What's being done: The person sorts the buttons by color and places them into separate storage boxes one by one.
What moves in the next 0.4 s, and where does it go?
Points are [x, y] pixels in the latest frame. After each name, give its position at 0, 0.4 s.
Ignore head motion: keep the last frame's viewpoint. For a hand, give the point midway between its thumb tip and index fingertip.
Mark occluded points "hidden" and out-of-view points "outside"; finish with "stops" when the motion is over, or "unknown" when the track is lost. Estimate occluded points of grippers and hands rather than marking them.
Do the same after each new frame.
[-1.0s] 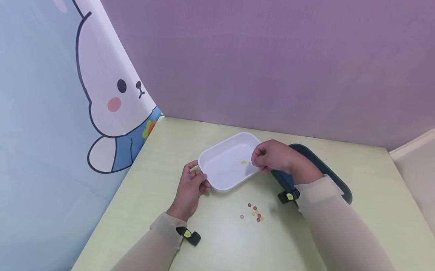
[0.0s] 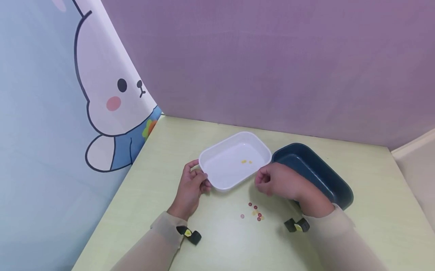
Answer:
right hand: [257, 188] [259, 201]

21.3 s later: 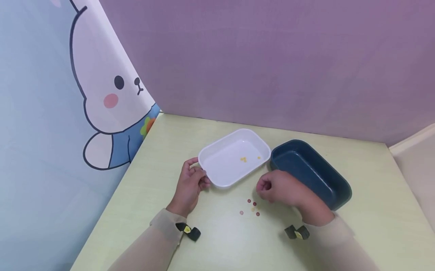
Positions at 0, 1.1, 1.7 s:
right hand: [259, 195] [259, 206] [259, 207]

